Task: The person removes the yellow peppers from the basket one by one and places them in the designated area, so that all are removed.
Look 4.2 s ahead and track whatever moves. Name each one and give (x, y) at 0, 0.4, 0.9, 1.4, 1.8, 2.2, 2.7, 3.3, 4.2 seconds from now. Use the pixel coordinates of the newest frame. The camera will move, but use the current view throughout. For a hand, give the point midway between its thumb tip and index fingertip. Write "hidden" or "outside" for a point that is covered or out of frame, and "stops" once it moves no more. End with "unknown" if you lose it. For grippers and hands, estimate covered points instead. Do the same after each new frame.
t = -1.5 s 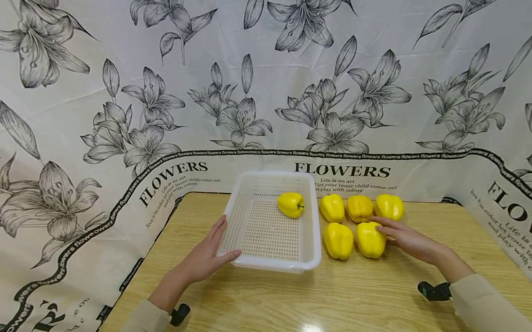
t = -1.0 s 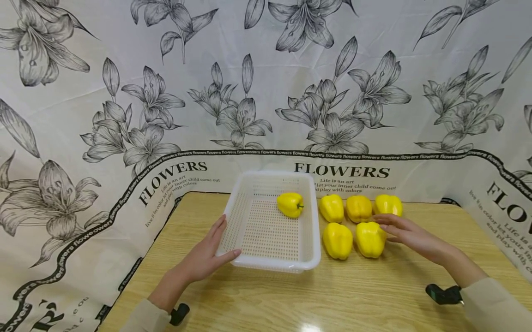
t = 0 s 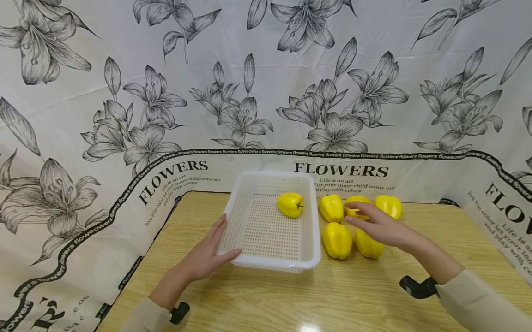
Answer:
yellow bell pepper: (290, 205) (290, 205) (290, 205) (290, 205) (290, 205) (290, 205) (284, 204) (279, 203) (275, 204)
right hand: (352, 212) (331, 210) (310, 205) (300, 197) (295, 193) (293, 193) (290, 192) stops

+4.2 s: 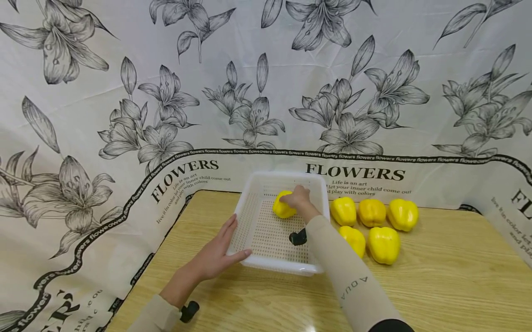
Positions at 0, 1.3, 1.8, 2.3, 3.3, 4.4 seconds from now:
yellow bell pepper: (285, 205) (275, 201) (273, 199) (273, 202) (308, 215) (371, 213)
right hand: (297, 194) (284, 195) (282, 194) (282, 196) (317, 206) (379, 204)

